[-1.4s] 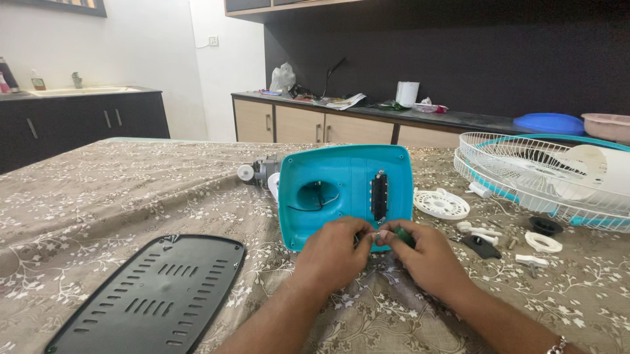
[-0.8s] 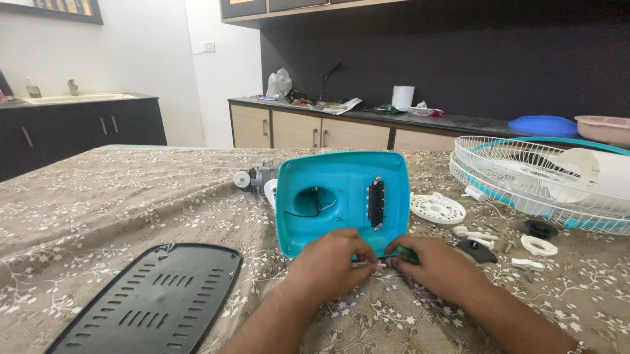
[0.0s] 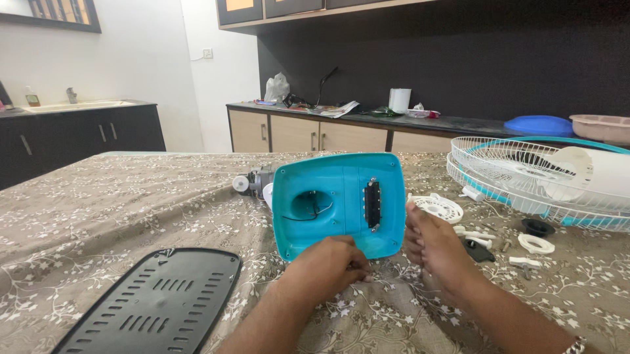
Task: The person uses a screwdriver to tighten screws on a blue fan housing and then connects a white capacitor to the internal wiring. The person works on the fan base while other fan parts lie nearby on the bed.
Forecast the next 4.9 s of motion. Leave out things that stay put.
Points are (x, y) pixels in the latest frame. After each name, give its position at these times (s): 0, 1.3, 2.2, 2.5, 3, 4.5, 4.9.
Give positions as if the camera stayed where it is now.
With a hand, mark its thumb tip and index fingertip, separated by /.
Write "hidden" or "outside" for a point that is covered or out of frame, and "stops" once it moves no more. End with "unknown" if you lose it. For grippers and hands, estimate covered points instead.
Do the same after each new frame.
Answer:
green-handled screwdriver: hidden hidden (391, 226) (389, 228) (390, 230) hidden (421, 203)
thin white wire: (371, 275) hidden hidden hidden hidden hidden (360, 251)
left hand: (367, 281)/(363, 273) (355, 281)/(363, 278) (352, 273)/(361, 277) (353, 275)/(362, 277) (353, 276)/(362, 276) (346, 252)/(353, 247) (361, 256)/(356, 250)
right hand: (413, 206)/(418, 235) (384, 202)/(394, 229) (391, 203)/(394, 235) (389, 205)/(392, 237) (390, 204)/(394, 238) (378, 205)/(386, 230) (405, 195)/(406, 200)

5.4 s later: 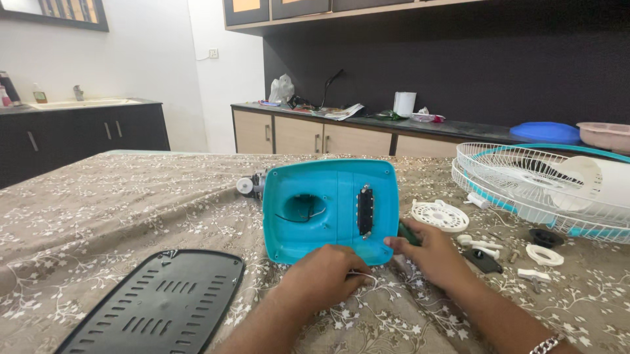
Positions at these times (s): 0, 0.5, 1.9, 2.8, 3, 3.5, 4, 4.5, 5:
green-handled screwdriver: (411, 236) (438, 217) (395, 253) (389, 251) (392, 253) (395, 254) stops
thin white wire: (362, 274) (363, 261) (368, 252) (371, 253) (371, 249) (370, 248) (369, 245) (372, 251) (372, 250)
left hand: (366, 285)/(365, 276) (362, 268)/(357, 259) (363, 255)/(360, 231) (364, 251)/(365, 251) (364, 252)/(364, 248) (361, 247)/(363, 248) (359, 245)/(362, 244) (365, 255)/(369, 250) (365, 256)/(366, 250)
right hand: (389, 243)/(392, 228) (411, 210)/(423, 206) (380, 257)/(378, 251) (375, 257)/(380, 249) (380, 261)/(377, 246) (376, 257)/(375, 244) (377, 249)/(375, 241) (378, 250)/(377, 248) (382, 247)/(384, 256)

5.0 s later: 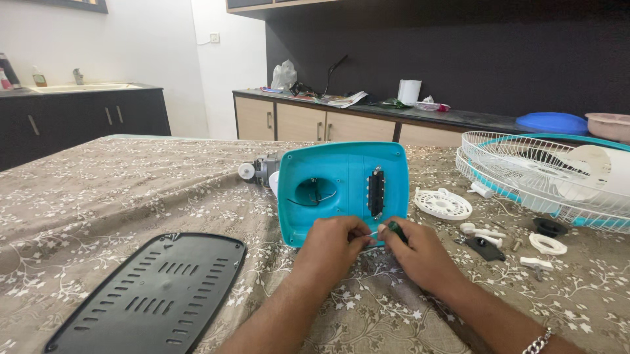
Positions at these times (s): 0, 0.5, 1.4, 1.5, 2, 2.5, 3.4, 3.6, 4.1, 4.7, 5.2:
green-handled screwdriver: (399, 233) (399, 235) (400, 234) (400, 234) (400, 235) (402, 234) (424, 233) (434, 218) (428, 226) (423, 233) (413, 221)
thin white wire: (373, 233) (373, 232) (371, 231) (373, 232) (371, 228) (368, 229) (357, 238) (372, 262) (362, 252) hidden hidden
left hand: (367, 238)/(367, 233) (363, 230)/(365, 232) (363, 231)/(365, 229) (365, 232)/(365, 232) (362, 229)/(365, 229) (368, 232)/(366, 229) (369, 242)/(364, 238) (374, 270)/(381, 259) (353, 252)/(365, 245) (361, 260)/(375, 244) (359, 259)/(378, 235)
right hand: (383, 230)/(386, 239) (379, 239)/(378, 235) (380, 234)/(379, 231) (382, 235)/(381, 233) (378, 235)/(380, 229) (378, 233)/(378, 225) (436, 198)/(409, 205) (454, 190)/(431, 209) (431, 197)/(411, 221) (416, 206)/(421, 228) (414, 193)/(409, 224)

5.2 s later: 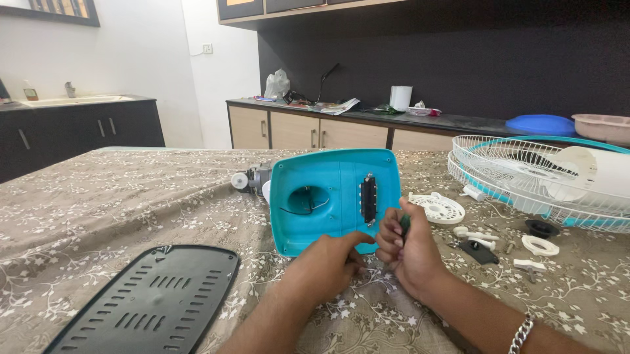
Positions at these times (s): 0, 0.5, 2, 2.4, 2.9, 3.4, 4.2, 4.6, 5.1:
green-handled screwdriver: (405, 227) (391, 227) (388, 230) (385, 225) (407, 221) (402, 223) (392, 225) (393, 227) (383, 227)
left hand: (353, 268)/(370, 243) (355, 270)/(361, 237) (349, 271)/(361, 246) (355, 270)/(360, 247) (354, 267)/(365, 235) (355, 273)/(369, 232) (354, 272)/(365, 233) (352, 271)/(364, 232) (351, 269)/(354, 238)
right hand: (404, 199)/(401, 230) (391, 199)/(388, 230) (393, 197)/(387, 233) (383, 203)/(386, 231) (408, 199)/(406, 228) (402, 199)/(400, 228) (392, 203)/(392, 233) (393, 203)/(392, 235) (375, 208)/(380, 237)

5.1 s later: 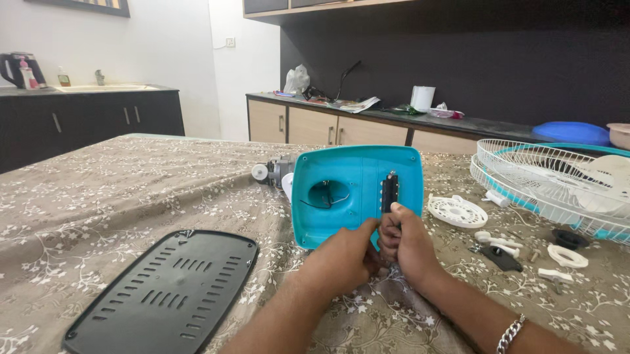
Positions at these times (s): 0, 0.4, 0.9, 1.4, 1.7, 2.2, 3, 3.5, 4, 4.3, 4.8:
green-handled screwdriver: (404, 225) (396, 224) (411, 231) (429, 230) (406, 241) (406, 238) (399, 236) (399, 237) (405, 237) (402, 238) (407, 235)
thin white wire: hidden hidden hidden (378, 238) (377, 236) (377, 232) (374, 225) (374, 226) (375, 225) (374, 229) (371, 230)
left hand: (369, 265)/(373, 234) (367, 272)/(365, 236) (373, 260)/(375, 227) (370, 241)/(362, 210) (370, 237)/(358, 206) (370, 232)/(355, 208) (370, 230)/(369, 223) (368, 228)/(369, 224) (370, 229)/(367, 226) stops
right hand: (397, 206)/(400, 235) (393, 204)/(401, 235) (411, 206)/(409, 237) (405, 229)/(402, 218) (387, 245)/(383, 232) (385, 242)/(385, 234) (382, 234)/(382, 227) (383, 234)/(382, 228) (383, 236)/(381, 217) (381, 235)/(380, 225) (383, 235)/(381, 227)

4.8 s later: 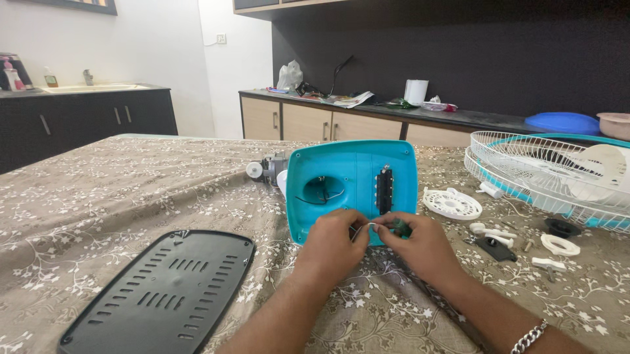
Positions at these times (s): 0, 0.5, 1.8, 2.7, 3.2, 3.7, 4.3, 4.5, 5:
left hand: (368, 226)/(364, 223) (370, 230)/(364, 231) (363, 238)/(366, 233) (364, 238)/(365, 234) (368, 237)/(366, 233) (364, 232)/(364, 231) stops
right hand: (378, 229)/(376, 222) (377, 237)/(373, 221) (380, 239)/(379, 237) (378, 237)/(375, 231) stops

